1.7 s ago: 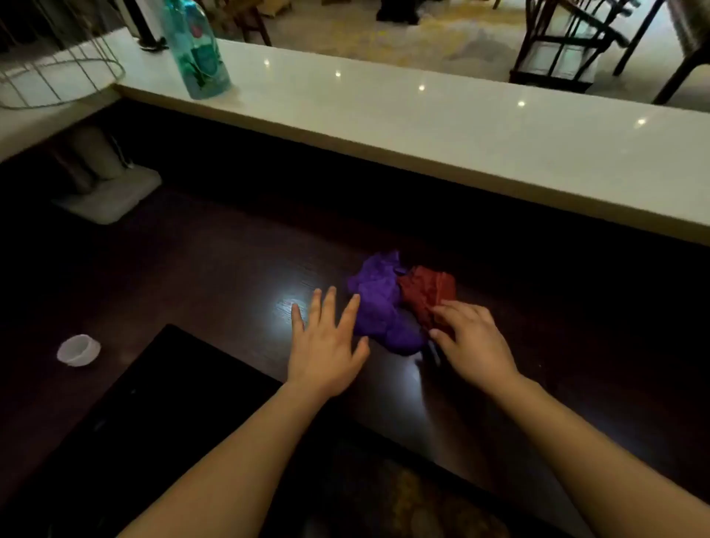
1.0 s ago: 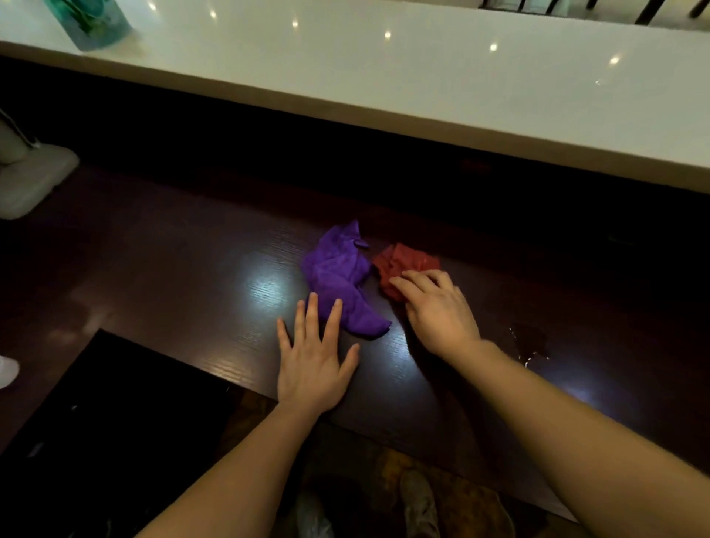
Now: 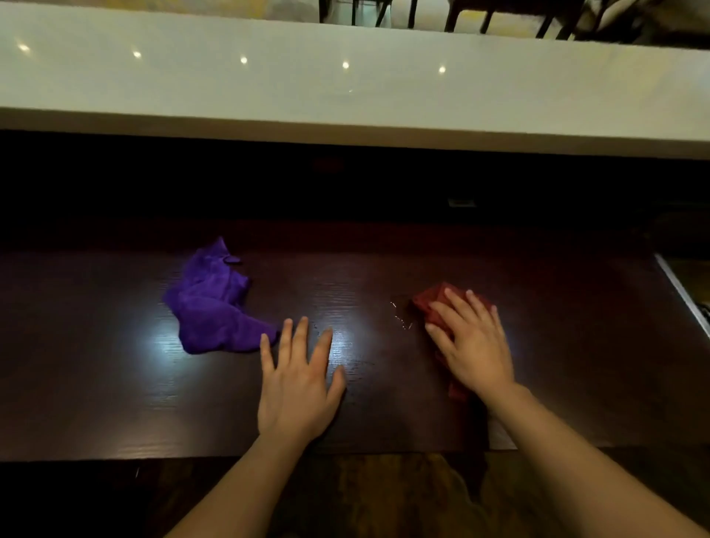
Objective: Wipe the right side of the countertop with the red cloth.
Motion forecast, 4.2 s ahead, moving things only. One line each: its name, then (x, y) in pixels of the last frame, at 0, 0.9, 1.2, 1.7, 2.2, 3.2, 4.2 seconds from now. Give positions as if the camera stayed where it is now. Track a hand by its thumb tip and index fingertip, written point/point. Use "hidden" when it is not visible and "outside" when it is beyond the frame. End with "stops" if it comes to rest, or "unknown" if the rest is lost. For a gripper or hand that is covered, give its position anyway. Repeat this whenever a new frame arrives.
red cloth: (446, 313) (422, 350) (404, 290) (394, 297) (393, 294) (395, 335) (362, 344)
right hand: (429, 330)/(431, 306) (420, 385)/(408, 358) (378, 293)/(378, 281) (363, 313)/(365, 290) (366, 306)/(367, 285) (382, 374)/(378, 339) (353, 380)/(348, 347)

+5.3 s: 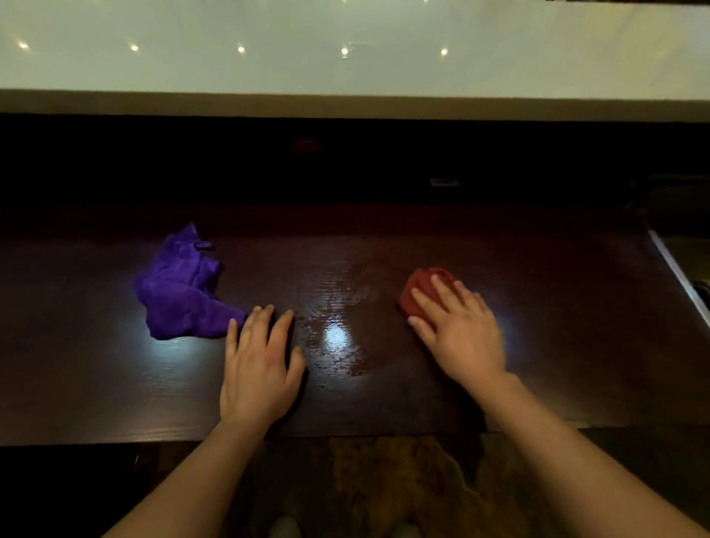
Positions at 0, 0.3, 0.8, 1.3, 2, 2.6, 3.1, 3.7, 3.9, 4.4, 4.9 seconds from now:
red cloth: (430, 295) (451, 340) (564, 320) (542, 315) (490, 264) (405, 288) (466, 302) (548, 277) (458, 329) (413, 269) (417, 317)
left hand: (295, 346)/(285, 313) (316, 351)/(298, 315) (399, 344)/(378, 308) (400, 344)/(381, 310) (400, 344)/(381, 312) (396, 345)/(380, 319) (398, 343)/(379, 318) (397, 346)/(378, 322) (398, 345)/(380, 320) (395, 346)/(380, 321) (391, 344)/(381, 320)
right hand: (413, 323)/(416, 297) (442, 376)/(440, 344) (547, 339)/(552, 319) (534, 341)/(528, 321) (470, 284)/(471, 261) (395, 318)/(387, 295) (461, 337)/(454, 311) (521, 289)/(528, 270) (450, 368)/(444, 335) (402, 297)/(399, 275) (408, 355)/(398, 325)

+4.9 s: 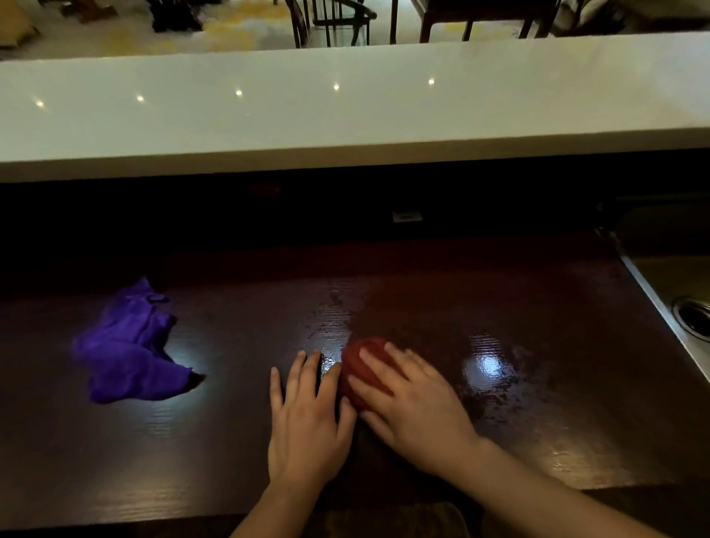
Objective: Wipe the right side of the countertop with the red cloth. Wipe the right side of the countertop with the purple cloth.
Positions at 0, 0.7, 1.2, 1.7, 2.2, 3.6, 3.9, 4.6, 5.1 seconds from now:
red cloth: (369, 368) (382, 298) (302, 325) (279, 294) (321, 296) (235, 270) (238, 295) stops
purple cloth: (130, 346) (130, 346) (130, 346) (130, 346) (130, 346) (130, 346) (130, 346) (242, 380) (332, 350)
left hand: (344, 399)/(337, 370) (241, 414)/(240, 381) (233, 421)/(233, 386) (228, 422)/(227, 389) (226, 421)/(224, 397) (223, 424)/(225, 393) (221, 425)/(222, 396) (197, 418)/(192, 398) (227, 415)/(226, 379)
right hand: (361, 410)/(354, 375) (367, 318)/(373, 296) (297, 354)/(301, 325) (270, 318)/(277, 294) (313, 321)/(319, 296) (222, 274)/(252, 272) (175, 306)/(184, 266) (241, 441)/(239, 384) (324, 390)/(333, 348)

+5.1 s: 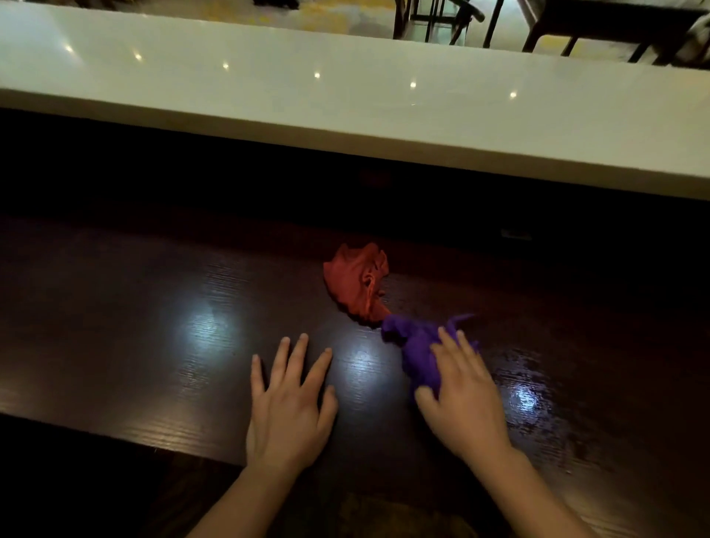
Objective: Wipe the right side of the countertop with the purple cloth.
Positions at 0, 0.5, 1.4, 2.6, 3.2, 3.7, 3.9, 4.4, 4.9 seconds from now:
purple cloth: (430, 352) (407, 347) (395, 351) (530, 387) (583, 388) (596, 408) (672, 428) (646, 391) (546, 362)
left hand: (328, 391)/(326, 356) (328, 391)/(327, 356) (324, 391)/(326, 356) (444, 396)/(438, 354) (451, 396)/(442, 354) (452, 396)/(440, 354) (447, 396)/(437, 357) (445, 397)/(435, 358) (445, 398)/(439, 362)
right hand: (426, 391)/(432, 350) (395, 390)/(396, 351) (377, 396)/(372, 352) (516, 421)/(512, 378) (550, 414)/(558, 376) (569, 438)/(572, 398) (647, 450)/(655, 411) (625, 415)/(632, 380) (533, 390)/(539, 347)

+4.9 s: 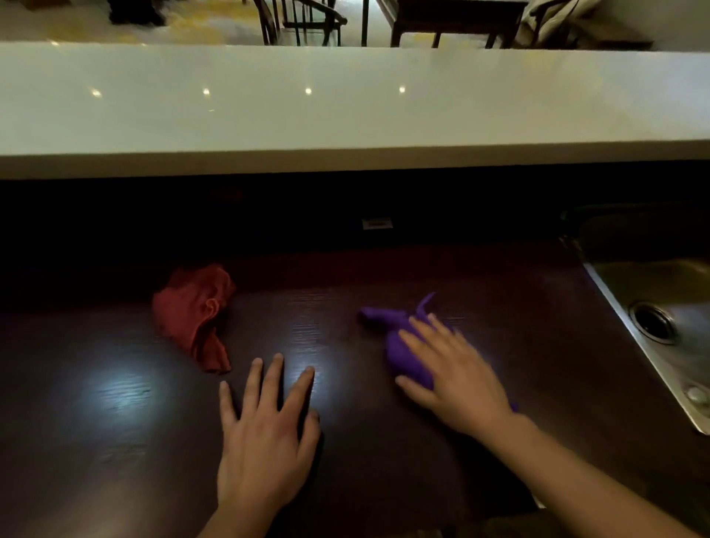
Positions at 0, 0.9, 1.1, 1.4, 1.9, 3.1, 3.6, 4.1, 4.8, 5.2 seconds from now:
purple cloth: (412, 346) (278, 320) (301, 270) (401, 291) (465, 314) (269, 292) (283, 370) (393, 311) (435, 346) (469, 322)
left hand: (311, 416)/(307, 376) (306, 421)/(296, 378) (302, 418)/(296, 383) (300, 417)/(297, 384) (296, 414)/(296, 383) (191, 463)/(202, 417) (192, 463)/(203, 415) (193, 460)/(203, 413) (186, 459)/(191, 414) (188, 461)/(197, 417)
right hand: (401, 379)/(405, 333) (272, 356)/(266, 324) (282, 290)/(284, 261) (392, 314)/(393, 285) (447, 339)/(458, 307) (249, 324)/(262, 291) (261, 423)/(270, 375) (364, 343)/(383, 317) (399, 364)/(428, 344) (451, 346)/(465, 315)

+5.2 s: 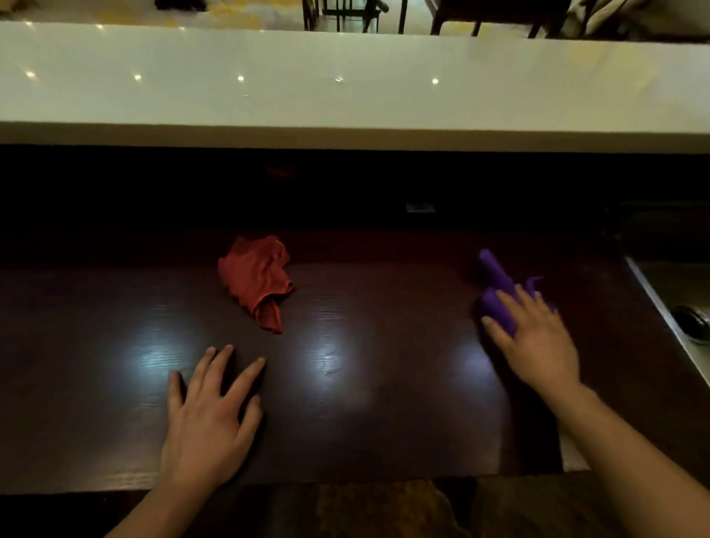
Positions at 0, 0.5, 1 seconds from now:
purple cloth: (508, 303) (433, 345) (231, 352)
left hand: (257, 399)/(260, 367) (262, 400)/(260, 366) (167, 427)/(177, 395)
right hand: (489, 324)/(504, 297) (407, 373)/(416, 339) (211, 403)/(213, 361)

